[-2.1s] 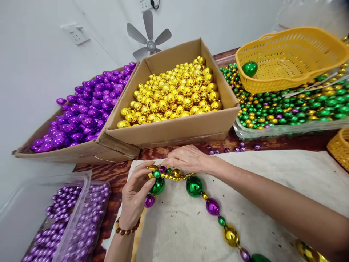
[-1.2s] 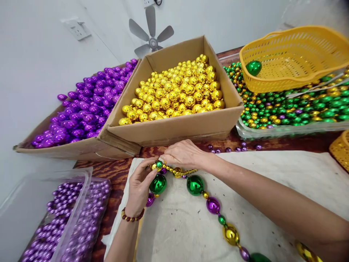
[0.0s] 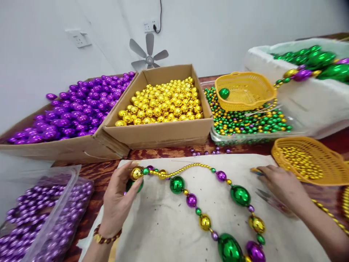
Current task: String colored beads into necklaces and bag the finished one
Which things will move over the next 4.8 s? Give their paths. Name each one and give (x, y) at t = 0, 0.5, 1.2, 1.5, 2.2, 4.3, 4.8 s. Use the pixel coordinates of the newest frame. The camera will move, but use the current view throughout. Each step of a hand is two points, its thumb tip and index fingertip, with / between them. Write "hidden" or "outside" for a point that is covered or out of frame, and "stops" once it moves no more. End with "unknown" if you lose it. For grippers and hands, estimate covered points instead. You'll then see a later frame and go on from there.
green, purple and gold bead necklace: (191, 198) (192, 228) (179, 139) (226, 152) hidden outside outside
blue and orange lighter: (256, 171) (266, 168) stops
left hand: (143, 179)/(134, 162) (125, 186)/(114, 164) (19, 248)/outside (145, 207)/(141, 182) (185, 218)/(182, 196) outside outside
right hand: (261, 173)/(256, 172) (180, 183)/(173, 177) unknown

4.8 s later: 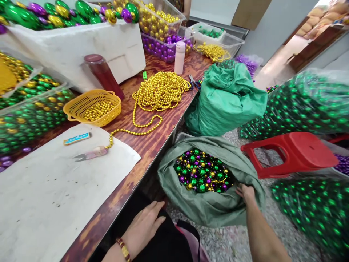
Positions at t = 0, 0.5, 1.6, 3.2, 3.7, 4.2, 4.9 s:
pink thread snips: (92, 154) (92, 154) (61, 156) (58, 158) stops
gray-green woven sack: (169, 201) (186, 172) stops
left hand: (162, 217)/(165, 204) (115, 218)/(127, 204) (12, 248)/(25, 229) unknown

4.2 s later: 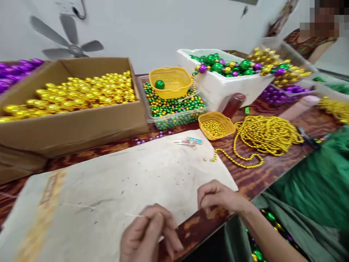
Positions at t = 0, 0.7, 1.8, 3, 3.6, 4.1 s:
thin white string: (31, 202) (107, 210) (182, 172) (205, 175) (207, 166) (203, 170)
right hand: (200, 205)/(201, 210) (207, 164)/(203, 165) (207, 167)/(207, 170) (214, 173)/(210, 177) (216, 166)/(211, 167) (210, 174)/(205, 178)

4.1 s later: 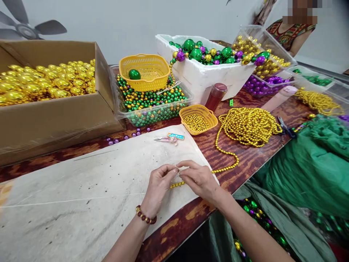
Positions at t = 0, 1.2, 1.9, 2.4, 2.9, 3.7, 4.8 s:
long gold bead strand: (248, 127) (248, 129) (248, 128) (250, 129) (256, 132) (268, 134) outside
thin white string: (177, 171) (174, 172) (178, 171) (180, 177) (169, 174) (147, 200) outside
left hand: (179, 169)/(179, 175) (176, 175)/(180, 177) (177, 170)/(180, 176) (180, 177)/(181, 184) (167, 175)/(169, 180) (148, 206)/(143, 211) unknown
right hand: (184, 174)/(180, 179) (180, 170)/(177, 173) (185, 162)/(184, 166) (187, 163)/(189, 165) (181, 174)/(179, 165) (198, 187)/(191, 184) outside

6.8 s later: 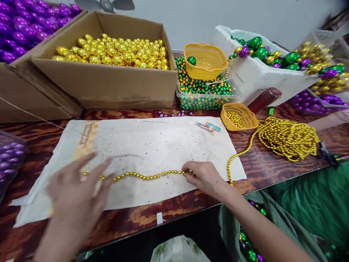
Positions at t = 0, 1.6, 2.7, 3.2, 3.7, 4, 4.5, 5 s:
pink thread snips: (205, 127) (205, 127) (205, 127) (205, 127) (205, 127) (202, 124) (217, 112) (213, 140)
short gold bead strand: (142, 176) (159, 161) hidden hidden (156, 128) stops
thin white string: (101, 154) (101, 154) hidden (149, 151) (161, 134) (158, 135) (146, 130) (142, 124)
left hand: (132, 175)/(134, 160) (157, 169)/(156, 170) unknown
right hand: (187, 173)/(183, 173) (226, 143)/(220, 142) unknown

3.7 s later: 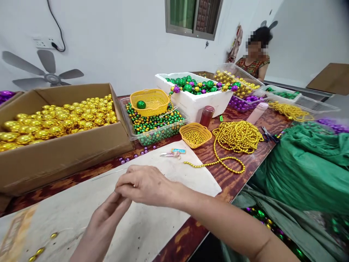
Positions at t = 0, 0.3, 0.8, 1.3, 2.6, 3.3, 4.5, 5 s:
pink thread snips: (171, 154) (168, 155) (177, 139) (182, 167) (125, 211) (99, 227) (176, 158) (181, 158)
thin white string: (119, 191) (119, 191) (106, 191) (96, 188) (86, 235) (87, 242) (102, 225) (123, 215)
left hand: (129, 202)/(129, 189) (123, 189)/(127, 186) (109, 189)/(116, 187) (101, 187)/(108, 185) (69, 223)/(97, 219) (61, 230)/(95, 221) (98, 204)/(112, 192) (105, 201)/(126, 189)

